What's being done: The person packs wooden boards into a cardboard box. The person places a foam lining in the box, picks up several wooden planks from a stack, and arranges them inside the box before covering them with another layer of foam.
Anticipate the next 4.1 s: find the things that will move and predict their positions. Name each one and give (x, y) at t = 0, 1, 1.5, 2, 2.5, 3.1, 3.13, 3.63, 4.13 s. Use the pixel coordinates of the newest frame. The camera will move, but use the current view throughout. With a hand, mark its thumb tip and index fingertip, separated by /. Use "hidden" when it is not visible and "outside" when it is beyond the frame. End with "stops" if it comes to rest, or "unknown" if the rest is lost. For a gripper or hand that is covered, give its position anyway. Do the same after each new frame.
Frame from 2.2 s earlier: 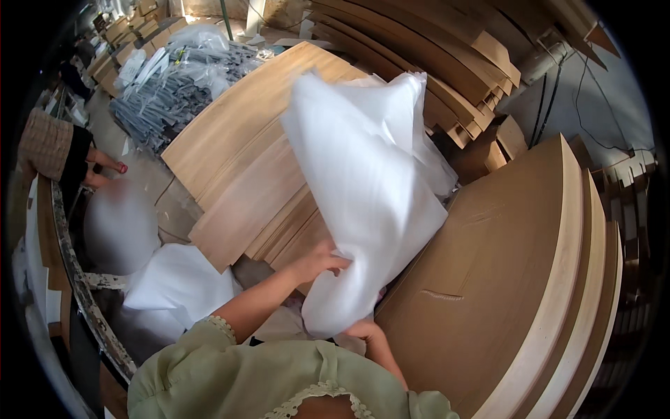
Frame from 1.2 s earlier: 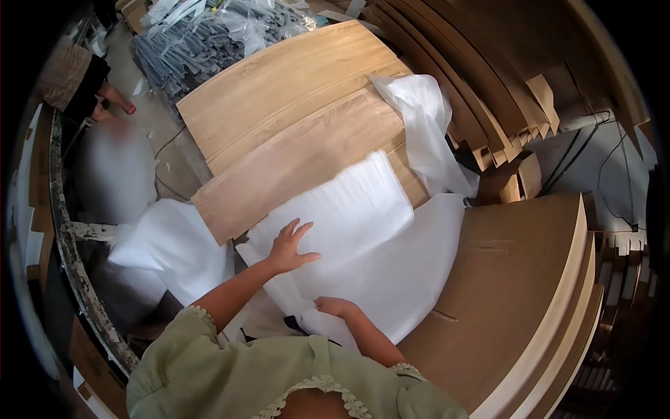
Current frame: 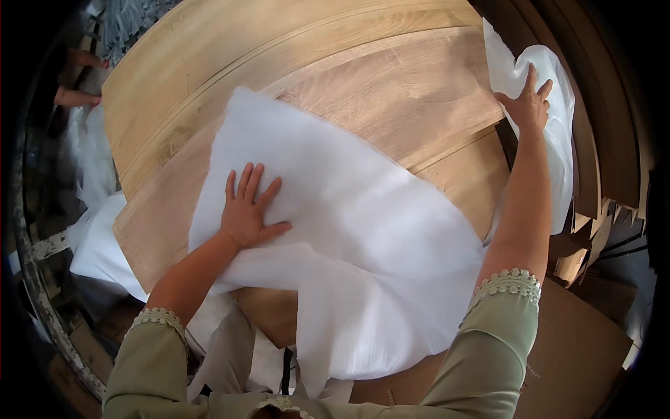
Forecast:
translucent foam sheet: (542, 120) outside outside outside (104, 401) (92, 405) (99, 412) outside (123, 418)
left hand: (287, 223)/(278, 180) (179, 383)/(217, 356) (90, 414)/(94, 407) unknown
right hand: (506, 87)/(531, 71) outside unknown

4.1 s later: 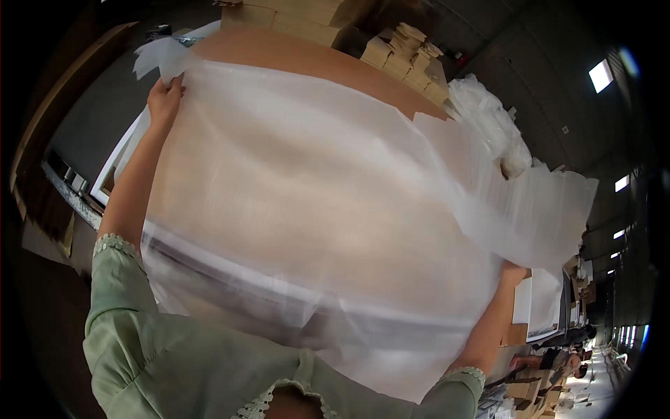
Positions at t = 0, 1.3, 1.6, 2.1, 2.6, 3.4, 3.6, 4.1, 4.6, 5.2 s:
translucent foam sheet: (330, 209) (308, 252) (311, 251) (391, 298) stops
left hand: (183, 83)/(181, 85) (171, 203)/(160, 185) (136, 186)/(133, 164) (309, 201)/(325, 190) (361, 254)/(362, 243) (256, 390)/(259, 386) (282, 411)/(285, 408) (275, 410)/(283, 407) (271, 403)/(274, 392) outside
right hand: (505, 255)/(510, 253) (453, 296)/(454, 294) (447, 357)/(454, 351) (349, 380)/(359, 381) outside (216, 392)/(209, 401) (213, 397)/(202, 393) (212, 405)/(205, 395) (200, 394)/(202, 384) outside/(220, 413)

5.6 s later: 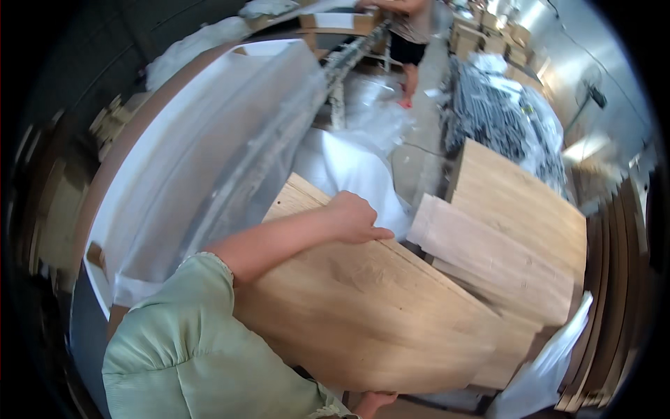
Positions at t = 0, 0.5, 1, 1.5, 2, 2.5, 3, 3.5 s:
wide wooden board: (361, 304) (184, 204) (102, 183) (129, 168) (154, 165) (161, 173) (137, 191) (137, 191)
left hand: (391, 236)/(356, 230) (197, 100)/(190, 119) (109, 191)/(110, 208) (113, 197)/(114, 214) (122, 181)/(121, 195) (137, 171)/(137, 180) (171, 227)/(168, 209) outside
right hand: (399, 390)/(397, 373) (430, 318)/(422, 297) (221, 139)/(218, 145) (210, 129)/(209, 132) (230, 132)/(231, 137) (241, 110)/(254, 118) (166, 136)/(171, 138) (118, 185)/(128, 189)

